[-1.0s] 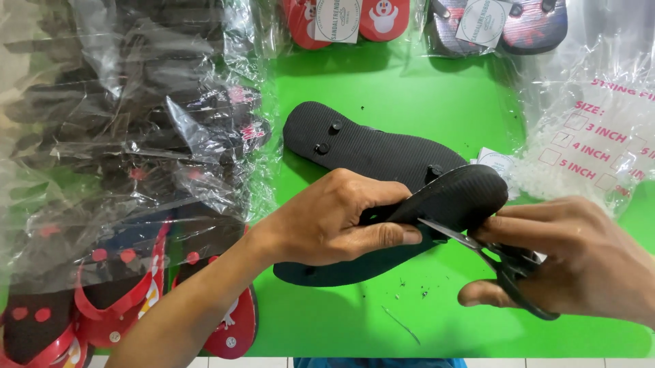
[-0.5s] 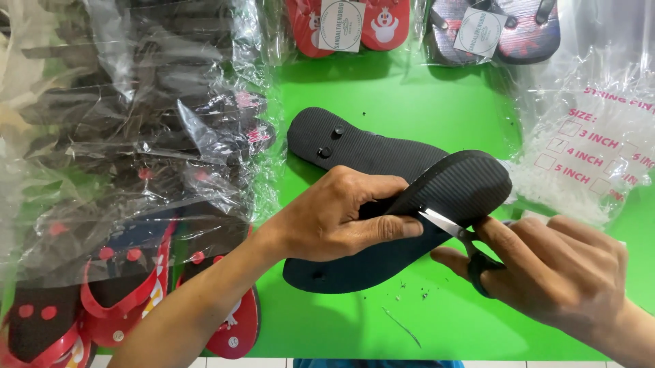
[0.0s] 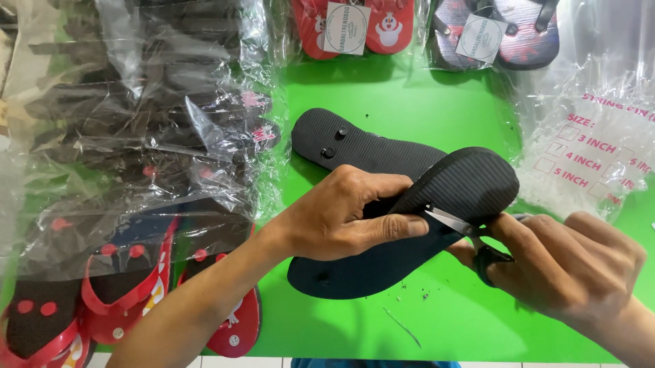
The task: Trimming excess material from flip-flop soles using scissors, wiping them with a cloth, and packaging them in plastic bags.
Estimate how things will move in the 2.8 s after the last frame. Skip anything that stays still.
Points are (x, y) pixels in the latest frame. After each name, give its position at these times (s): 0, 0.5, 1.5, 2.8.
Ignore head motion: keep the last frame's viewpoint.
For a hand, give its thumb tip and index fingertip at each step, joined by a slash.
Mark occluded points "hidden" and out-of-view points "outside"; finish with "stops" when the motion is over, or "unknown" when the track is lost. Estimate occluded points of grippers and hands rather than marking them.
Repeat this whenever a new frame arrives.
black flip-flop: (409, 227) (411, 225) (418, 221) (428, 218)
black-handled scissors: (476, 240) (489, 256) (530, 184) (535, 191)
left hand: (422, 223)/(373, 218) (423, 225)/(381, 223) (424, 221)/(404, 207) (404, 192)/(392, 204)
right hand: (458, 250)/(492, 228) (471, 295)/(469, 246) (485, 214)/(489, 161) (469, 223)/(486, 183)

